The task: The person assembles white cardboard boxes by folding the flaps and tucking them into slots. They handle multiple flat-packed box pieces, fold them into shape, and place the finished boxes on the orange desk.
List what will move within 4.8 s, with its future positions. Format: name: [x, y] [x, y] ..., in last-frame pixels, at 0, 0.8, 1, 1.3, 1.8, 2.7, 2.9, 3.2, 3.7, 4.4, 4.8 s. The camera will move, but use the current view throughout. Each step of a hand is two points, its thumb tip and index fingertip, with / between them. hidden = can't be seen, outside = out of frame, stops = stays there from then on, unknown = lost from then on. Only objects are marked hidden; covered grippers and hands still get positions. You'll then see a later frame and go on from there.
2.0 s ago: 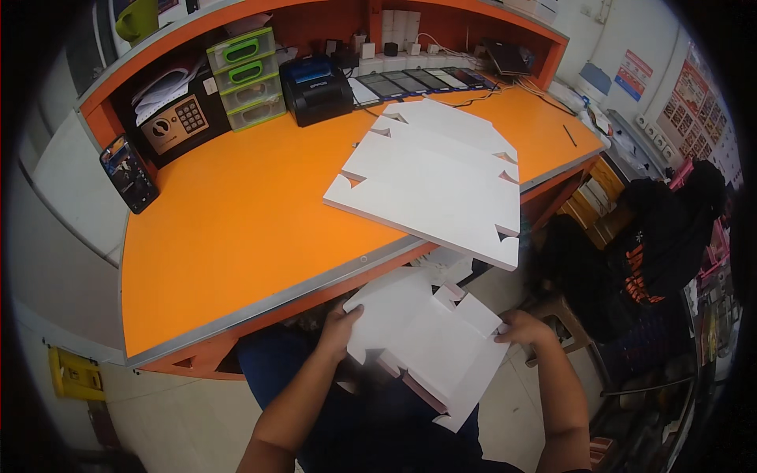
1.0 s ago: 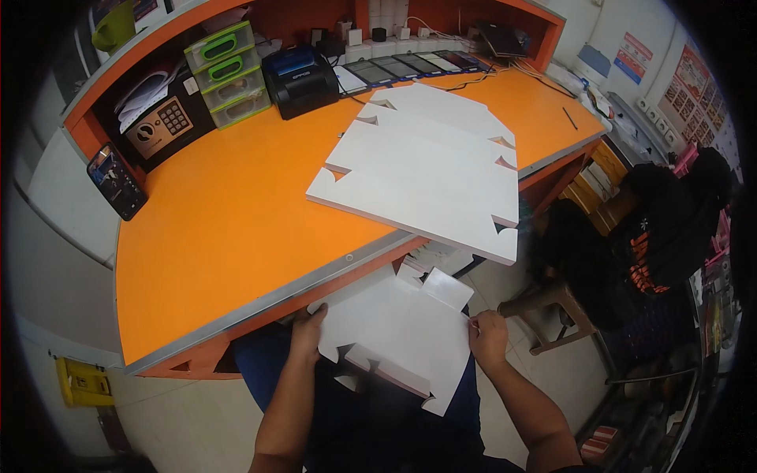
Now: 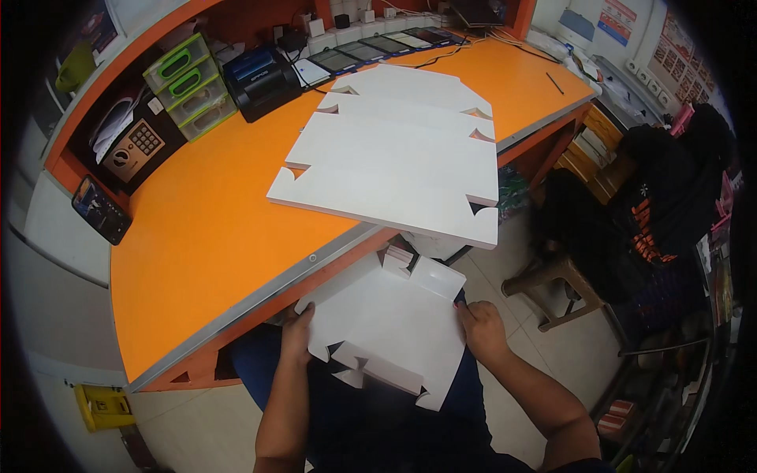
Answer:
bunch of creased white box blanks: [384, 319] [390, 324] [396, 319] [392, 313] [393, 308] [395, 303] [395, 302] [395, 300] [395, 301] [407, 304] [562, 280]
left hand: [312, 306]/[309, 294] [317, 305]/[317, 295] [321, 307]/[322, 298] [319, 307]/[320, 298] [318, 307]/[319, 298] [320, 307]/[320, 299] [321, 307]/[321, 300] [321, 306]/[320, 299] [322, 308]/[321, 300] [333, 307]/[335, 297] [351, 314]/[352, 311]
right hand: [464, 319]/[463, 305] [464, 341]/[470, 314] [445, 398]/[447, 372] [456, 386]/[450, 365] [464, 361]/[460, 351] [463, 344]/[459, 342] [463, 338]/[461, 333] [458, 335]/[463, 324] [454, 341]/[474, 321] [480, 321]/[480, 304] [603, 328]/[611, 316]

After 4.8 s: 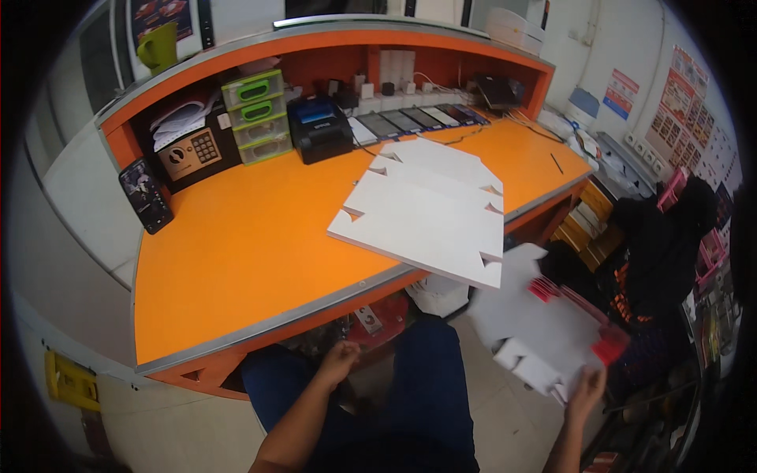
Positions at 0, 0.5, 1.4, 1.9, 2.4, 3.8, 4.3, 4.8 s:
bunch of creased white box blanks: [546, 325] [578, 173] [435, 196] [423, 200] stops
red and white Si Paman box: hidden hidden hidden [464, 154] hidden [418, 334] [365, 343] [363, 344]
left hand: [357, 349]/[357, 347] [369, 358]/[366, 352] [375, 372]/[370, 363] [382, 378]/[379, 362] [385, 374]/[381, 362] [389, 360]/[393, 361] [345, 337]/[341, 335] [353, 341]/[344, 333]
right hand: [583, 370]/[591, 359] [589, 286]/[585, 278] [476, 235]/[477, 249] [543, 182]/[533, 186] unknown

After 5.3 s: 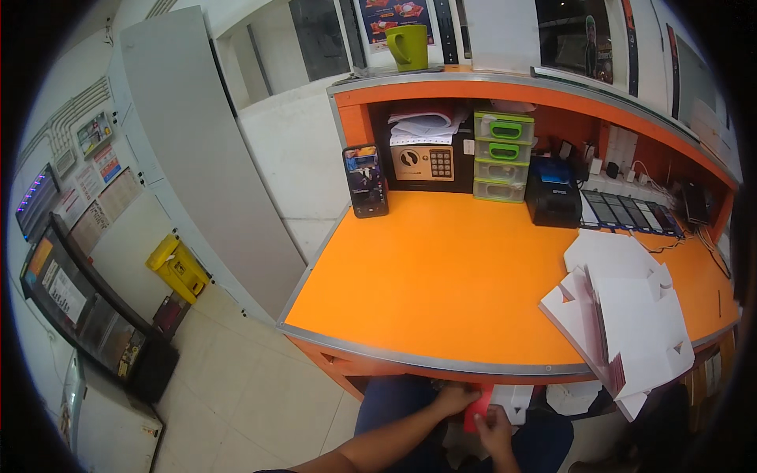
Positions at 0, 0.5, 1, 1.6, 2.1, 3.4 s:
left hand: [477, 395]/[475, 381] [470, 378]/[465, 370] [472, 382]/[468, 370] [477, 395]/[473, 382] [479, 397]/[477, 380] [474, 412]/[487, 394]
right hand: [478, 415]/[480, 409] [462, 426]/[469, 421] [464, 423]/[471, 424] [481, 417]/[486, 422] [482, 415]/[483, 422] [514, 400]/[511, 404]

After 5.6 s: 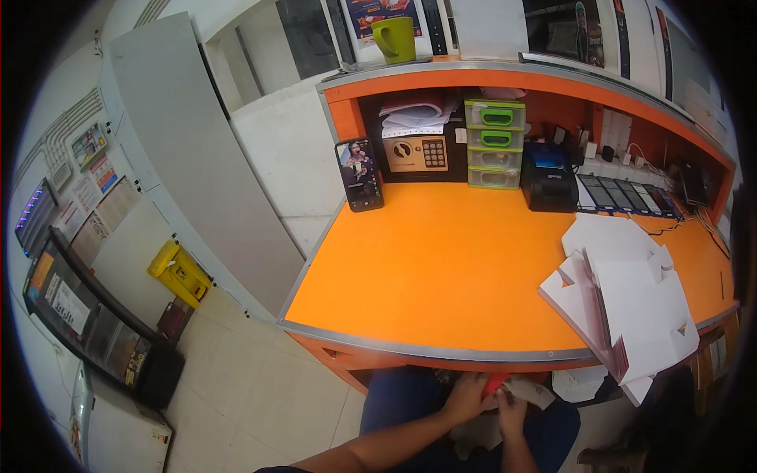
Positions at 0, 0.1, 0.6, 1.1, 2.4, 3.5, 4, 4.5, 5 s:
red and white Si Paman box: [511, 387] [495, 386] [512, 386] [495, 394] [493, 402] [496, 398] [495, 398] [500, 396] [497, 406]
left hand: [491, 391]/[491, 365] [483, 380]/[477, 360] [486, 384]/[482, 381] [485, 370]/[487, 365] [494, 369]/[501, 365] [506, 386]/[509, 386] [506, 388]/[515, 387] [509, 394]/[518, 395] [497, 414]/[506, 414]
right hand: [498, 393]/[501, 393] [507, 391]/[512, 387] [547, 378]/[549, 368] [520, 400]/[519, 380] [498, 419]/[496, 399] [497, 416]/[507, 394] [498, 413]/[510, 392] [508, 409]/[523, 389] [526, 400]/[528, 390]

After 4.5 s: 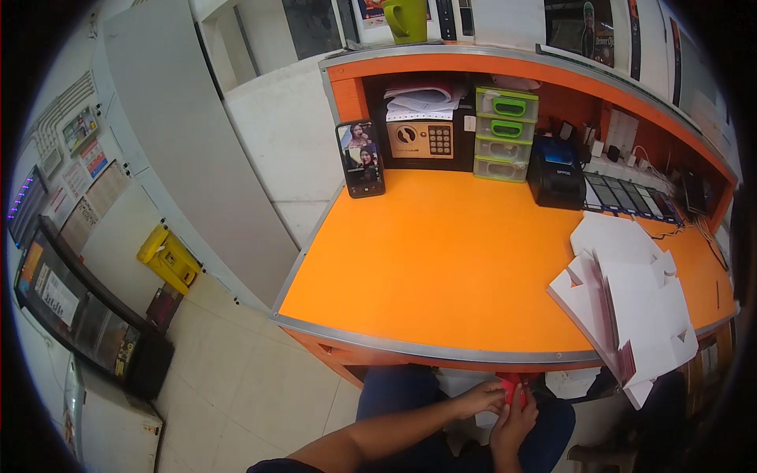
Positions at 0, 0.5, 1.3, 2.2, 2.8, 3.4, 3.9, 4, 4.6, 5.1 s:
red and white Si Paman box: [499, 393] [495, 402] [511, 397] [506, 401] [497, 405] [490, 401] [493, 409] [485, 406] [540, 392] [548, 432]
left hand: [508, 391]/[516, 392] [495, 411]/[504, 411] [501, 393]/[502, 390] [500, 392]/[504, 385] [500, 391]/[507, 382] [495, 375]/[496, 369] [500, 387]/[509, 376] [501, 387]/[510, 376] [503, 384]/[504, 377] [511, 449]/[518, 410]
right hand: [507, 406]/[523, 387] [524, 397]/[526, 387] [543, 391]/[540, 393] [523, 397]/[533, 394] [510, 402]/[512, 396] [476, 413]/[505, 381] [498, 408]/[514, 384] [495, 407]/[511, 383] [571, 406]/[569, 392] [567, 467]/[569, 459]

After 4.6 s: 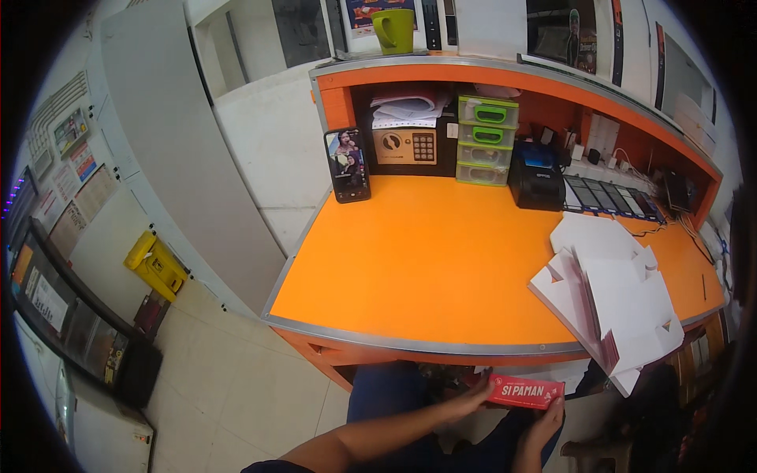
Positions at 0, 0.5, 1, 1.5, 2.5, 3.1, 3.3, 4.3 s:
red and white Si Paman box: [526, 388] [538, 426] [580, 446] [499, 155] [488, 191] [487, 187] [495, 188] [502, 203]
red and white box blank: hidden hidden hidden hidden [621, 283] [640, 273] [668, 265] [637, 301]
left hand: [489, 381]/[490, 375] [501, 443]/[505, 405] outside/[552, 456] [471, 217]/[461, 184] [457, 222]/[449, 181] [458, 225]/[452, 187] [464, 218]/[459, 182] [417, 410]/[405, 400]
right hand: [558, 399]/[556, 386] [560, 459]/[562, 451] outside/[548, 467] [514, 460]/[548, 439] [617, 339]/[616, 336] [684, 317]/[673, 321] [694, 323]/[684, 321] [520, 446]/[525, 441]

